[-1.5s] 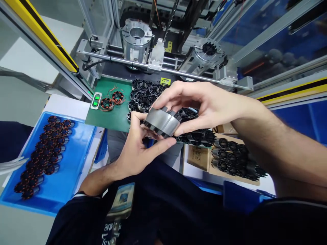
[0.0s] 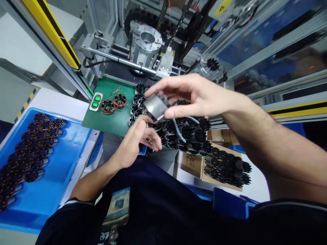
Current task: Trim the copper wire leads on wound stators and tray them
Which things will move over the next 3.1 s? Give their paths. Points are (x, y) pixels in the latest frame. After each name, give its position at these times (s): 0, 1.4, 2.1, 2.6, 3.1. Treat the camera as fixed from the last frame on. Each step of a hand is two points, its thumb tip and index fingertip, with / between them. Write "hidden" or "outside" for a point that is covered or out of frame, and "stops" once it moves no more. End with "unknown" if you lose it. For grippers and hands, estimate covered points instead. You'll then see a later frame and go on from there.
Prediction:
bare steel stator core with black insulator: (155, 108) (150, 29) (150, 30) (148, 31) (146, 33)
left hand: (141, 119)/(154, 125) (108, 118)/(108, 120) (109, 118)/(109, 121) (109, 119)/(109, 121) (106, 119)/(101, 119)
right hand: (162, 115)/(146, 95) (144, 45)/(144, 31) (144, 47)/(144, 33) outside/(120, 22) outside/(124, 13)

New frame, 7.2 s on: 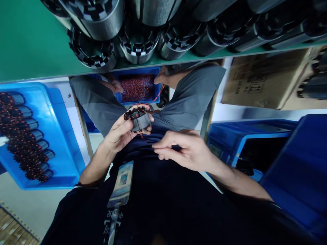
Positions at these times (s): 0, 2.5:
copper-wound stator with wire leads: (139, 119) (157, 131)
left hand: (137, 128)/(149, 108) (138, 118)/(153, 150)
right hand: (154, 154)/(154, 153) (173, 141)/(182, 151)

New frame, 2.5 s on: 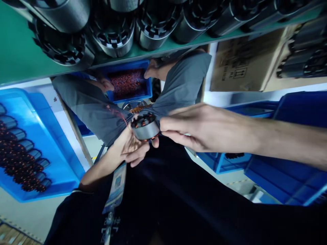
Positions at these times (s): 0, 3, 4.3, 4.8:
copper-wound stator with wire leads: (145, 127) (121, 145) (102, 134) (115, 130)
left hand: (124, 116)/(145, 146) (161, 148)/(124, 101) (77, 148)/(125, 106) unknown
right hand: (160, 134)/(172, 143) (113, 108)/(111, 109) (148, 148)/(131, 148) (133, 128)/(118, 128)

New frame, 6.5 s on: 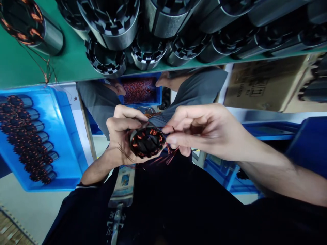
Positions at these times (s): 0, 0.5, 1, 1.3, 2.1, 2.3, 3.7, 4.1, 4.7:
copper-wound stator with wire leads: (147, 142) (119, 122) (154, 132) (150, 121) (144, 128) (145, 123) (156, 158) (157, 162) (152, 147)
left hand: (144, 132)/(137, 117) (132, 132)/(121, 100) unknown
right hand: (165, 148)/(166, 135) (176, 129)/(175, 128) (166, 149)/(173, 145) (171, 144)/(168, 152) (155, 149)/(169, 148) (152, 148)/(159, 144) (174, 141)/(183, 135) (174, 141)/(188, 135) unknown

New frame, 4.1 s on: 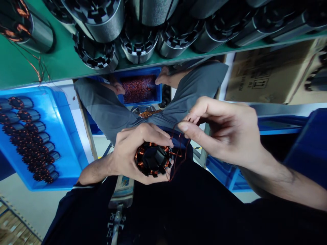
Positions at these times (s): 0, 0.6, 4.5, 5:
copper-wound stator with wire leads: (153, 158) (147, 143) (140, 146) (149, 145)

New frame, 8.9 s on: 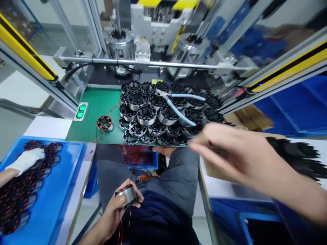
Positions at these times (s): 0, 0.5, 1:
copper-wound stator with wire leads: (127, 196) (133, 191) (140, 179)
wire cutters with light blue handles: (176, 103) (178, 100) (177, 174)
left hand: (123, 194)/(135, 193) (138, 193)/(138, 181) (150, 188)/(147, 171)
right hand: (187, 147)/(197, 154) (182, 95)/(177, 92) (164, 178)/(159, 172)

